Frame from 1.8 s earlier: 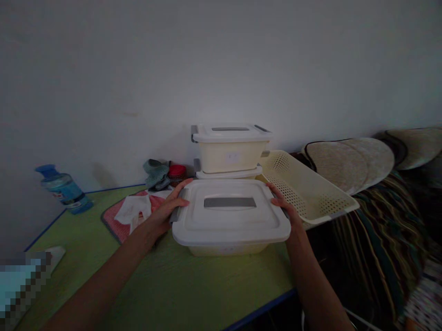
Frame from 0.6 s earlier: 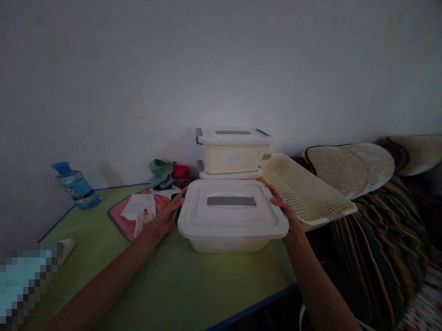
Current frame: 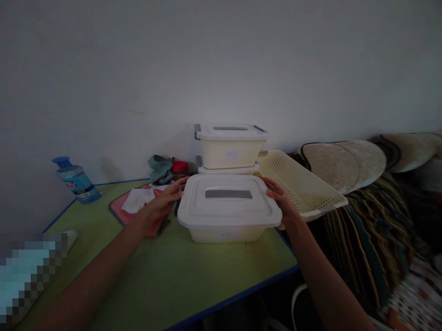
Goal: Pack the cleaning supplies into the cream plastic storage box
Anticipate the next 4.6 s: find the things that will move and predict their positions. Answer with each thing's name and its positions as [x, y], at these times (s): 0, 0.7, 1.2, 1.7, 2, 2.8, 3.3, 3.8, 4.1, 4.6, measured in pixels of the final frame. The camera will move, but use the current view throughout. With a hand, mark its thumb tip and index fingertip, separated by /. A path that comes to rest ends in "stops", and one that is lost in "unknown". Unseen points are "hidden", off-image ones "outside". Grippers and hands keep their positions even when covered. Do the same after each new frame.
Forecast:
white box lid with grey handle: [229, 199] [229, 198] [229, 198] [232, 192] [232, 189] [240, 144] [237, 131] [231, 127] stops
left hand: [187, 193]/[191, 179] [180, 224]/[191, 185] [181, 221]/[192, 184] [183, 218]/[194, 178] [180, 219]/[189, 169] [204, 164]/[208, 130] [211, 140]/[212, 128] [203, 130]/[197, 124] [203, 127]/[202, 127] [201, 128]/[199, 125]
right hand: [265, 190]/[263, 179] [274, 225]/[273, 200] [273, 224]/[272, 201] [277, 220]/[276, 196] [279, 221]/[281, 195] [283, 160]/[277, 145] [277, 134]/[267, 134] [266, 125]/[260, 134] stops

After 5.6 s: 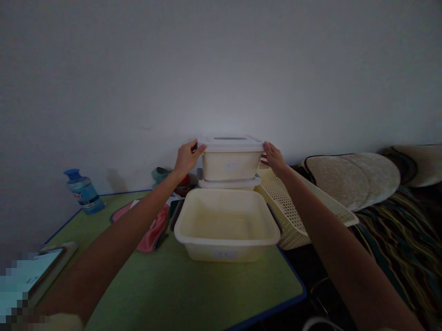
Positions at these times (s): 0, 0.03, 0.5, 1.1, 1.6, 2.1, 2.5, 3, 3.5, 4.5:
left hand: [205, 144]/[203, 149] [205, 144]/[202, 149] [200, 152]/[191, 143] [182, 259]/[198, 224] [185, 258]/[195, 221] [187, 249]/[196, 219] [185, 246]/[196, 215] stops
right hand: [262, 140]/[257, 144] [262, 140]/[257, 144] [270, 154]/[266, 149] [264, 254]/[252, 223] [257, 261]/[250, 228] [265, 252]/[251, 218] stops

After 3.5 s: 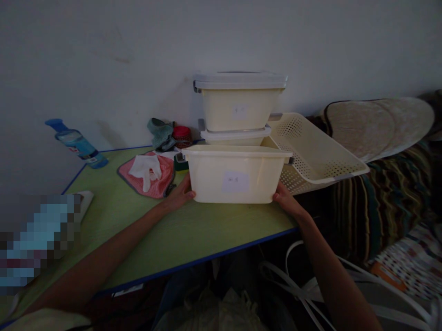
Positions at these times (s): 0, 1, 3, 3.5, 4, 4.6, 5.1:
cream plastic storage box: [236, 175] [236, 175] [240, 172] [242, 174] [245, 169] stops
left hand: [193, 192]/[201, 167] [194, 192]/[202, 167] [203, 198]/[199, 177] [207, 203]/[205, 180] [207, 197]/[205, 179] [204, 193]/[205, 179] [167, 168]/[162, 155]
right hand: [275, 193]/[260, 168] [275, 194]/[259, 169] [260, 196]/[259, 177] [261, 196]/[259, 185] [260, 193]/[262, 188] [277, 206]/[277, 184] [228, 238]/[221, 231]

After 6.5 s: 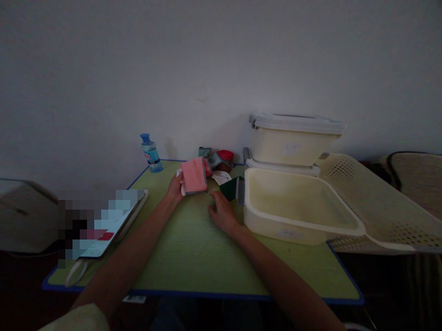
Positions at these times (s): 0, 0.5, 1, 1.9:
pink cloth with white wipe: [193, 176] [188, 169] [184, 165] [184, 165]
grey-green cloth: [209, 156] [209, 156] [207, 158] [199, 200]
left hand: [187, 167]/[184, 175] [196, 181]/[197, 178] [211, 171]/[211, 162] [196, 183]/[198, 188]

